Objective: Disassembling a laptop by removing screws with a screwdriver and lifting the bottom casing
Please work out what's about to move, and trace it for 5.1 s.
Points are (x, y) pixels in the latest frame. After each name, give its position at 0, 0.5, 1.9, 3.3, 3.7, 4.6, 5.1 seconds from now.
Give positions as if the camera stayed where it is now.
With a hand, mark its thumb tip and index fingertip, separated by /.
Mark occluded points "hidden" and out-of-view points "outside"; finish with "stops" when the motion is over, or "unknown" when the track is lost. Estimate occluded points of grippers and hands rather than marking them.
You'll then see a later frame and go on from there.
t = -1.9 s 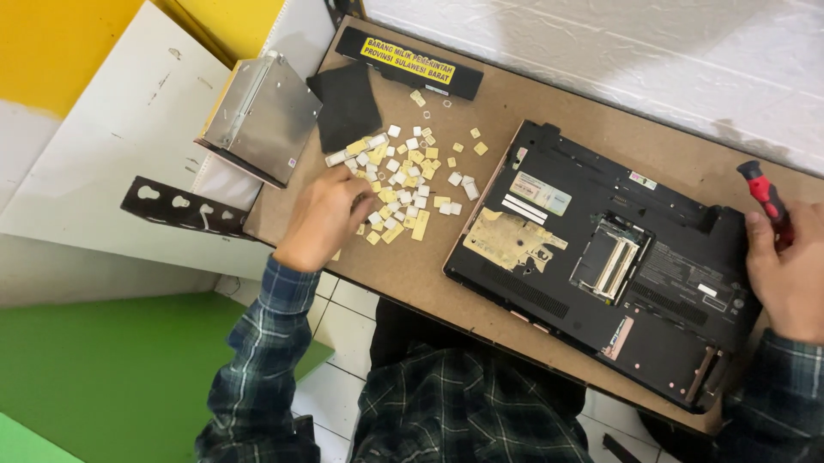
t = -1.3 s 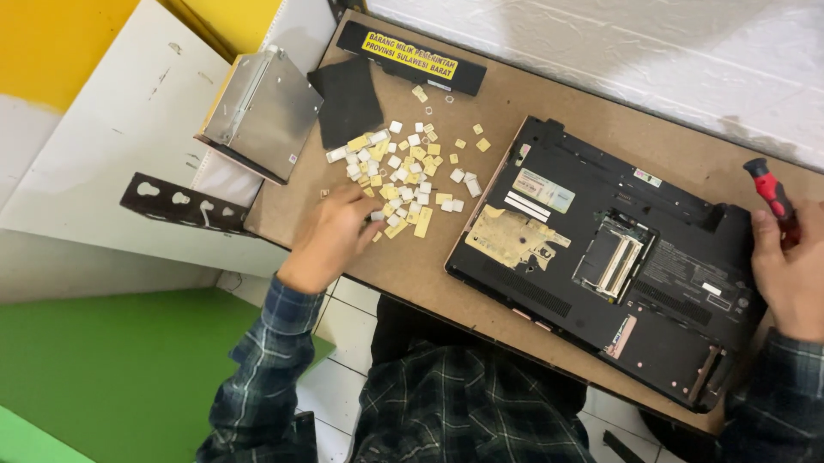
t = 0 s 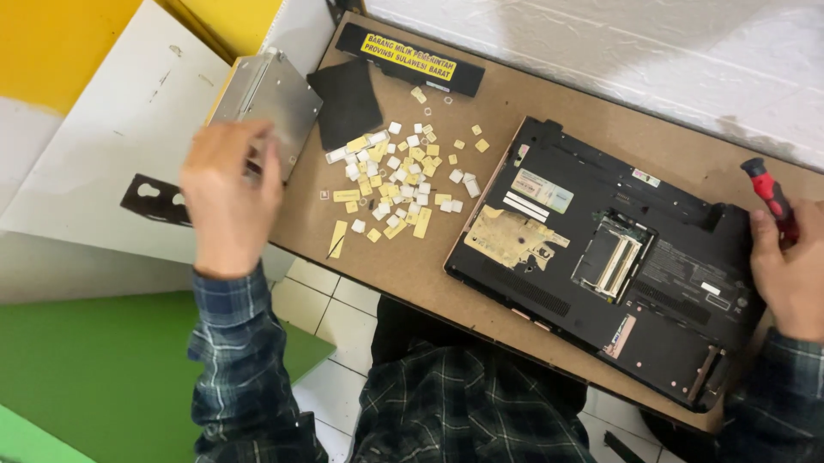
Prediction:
left hand: (271, 139)/(274, 132) (325, 208)/(323, 200) (394, 228)/(397, 219) (382, 194)/(375, 203) (363, 184)/(366, 183) (410, 175)/(407, 172) (384, 161)/(391, 157)

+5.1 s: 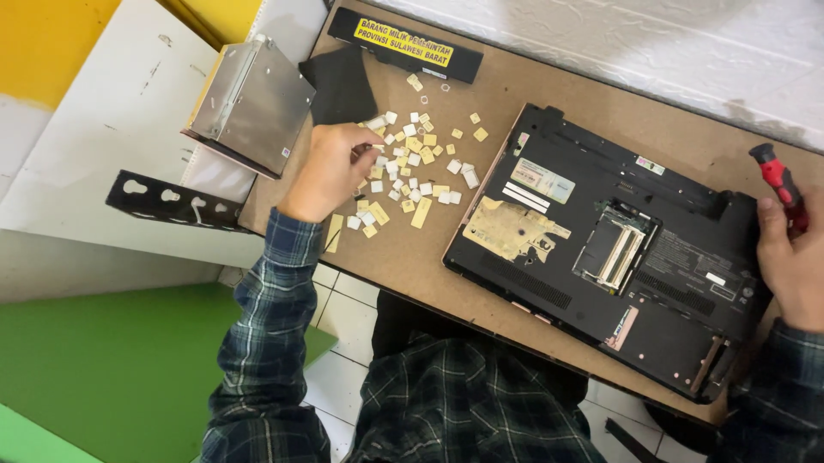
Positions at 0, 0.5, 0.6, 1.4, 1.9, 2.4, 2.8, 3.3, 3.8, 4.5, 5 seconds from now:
black and pink laptop: (608, 252) (608, 252) (608, 252) (608, 252) (608, 252) (608, 252) (608, 252) (608, 252) (608, 252) (618, 249) (648, 249)
red and black screwdriver: (780, 183) (780, 184) (781, 183) (781, 182) (781, 183) (785, 186) (804, 186) (793, 182) (793, 185) (800, 322) outside
left hand: (379, 151)/(385, 147) (407, 172)/(405, 155) (403, 169)/(401, 159) (364, 155)/(367, 155) (414, 151)/(422, 157) (472, 113)/(470, 107) (479, 90)/(480, 95) (469, 101)/(474, 76) (424, 93)/(437, 91) (480, 248)/(456, 249) (505, 237)/(499, 240)
right hand: (766, 200)/(778, 205) (768, 201)/(777, 211) (769, 201)/(779, 209) (769, 201)/(779, 215) (771, 202)/(785, 212) (780, 207)/(796, 207) (798, 201)/(806, 191) (785, 197)/(793, 205) (783, 198)/(794, 203) (763, 311)/(754, 340) (807, 295)/(798, 302)

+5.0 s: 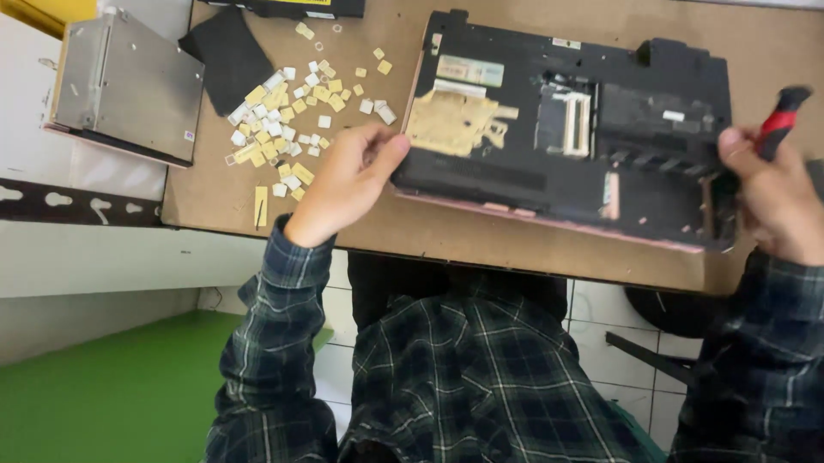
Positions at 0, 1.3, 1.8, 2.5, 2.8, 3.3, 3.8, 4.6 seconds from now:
black and pink laptop: (566, 129) (630, 74) (653, 53) (666, 36) (671, 32) (665, 30) (650, 44) (636, 38)
red and black screwdriver: (778, 126) outside outside outside outside outside (721, 41) (572, 111)
left hand: (407, 140)/(410, 152) (420, 70)/(445, 65) (440, 37)/(473, 33) (448, 19)/(480, 14) (445, 16)/(477, 11) outside/(428, 2) (454, 18)/(473, 30) outside/(470, 23)
right hand: (726, 132)/(722, 144) (781, 57)/(783, 81) (786, 37)/(801, 73) (807, 16)/(814, 60) (810, 14)/(808, 56) (816, 11)/(812, 54) outside (580, 125)/(590, 114)

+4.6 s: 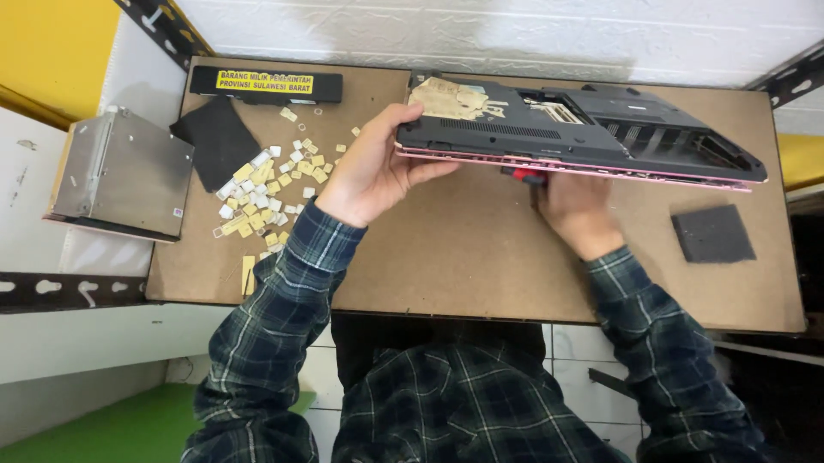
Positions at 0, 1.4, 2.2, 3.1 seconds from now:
black and pink laptop: (573, 129) (568, 127) (564, 139) (537, 152)
red and black screwdriver: (530, 175) (545, 243) (378, 258) (737, 190)
left hand: (418, 102)/(439, 119) (411, 93)/(431, 112) (415, 112)/(433, 130) (423, 165)/(425, 160)
right hand: (538, 187)/(545, 177) (549, 245)/(534, 206) (405, 253)/(381, 226) (706, 183)/(695, 181)

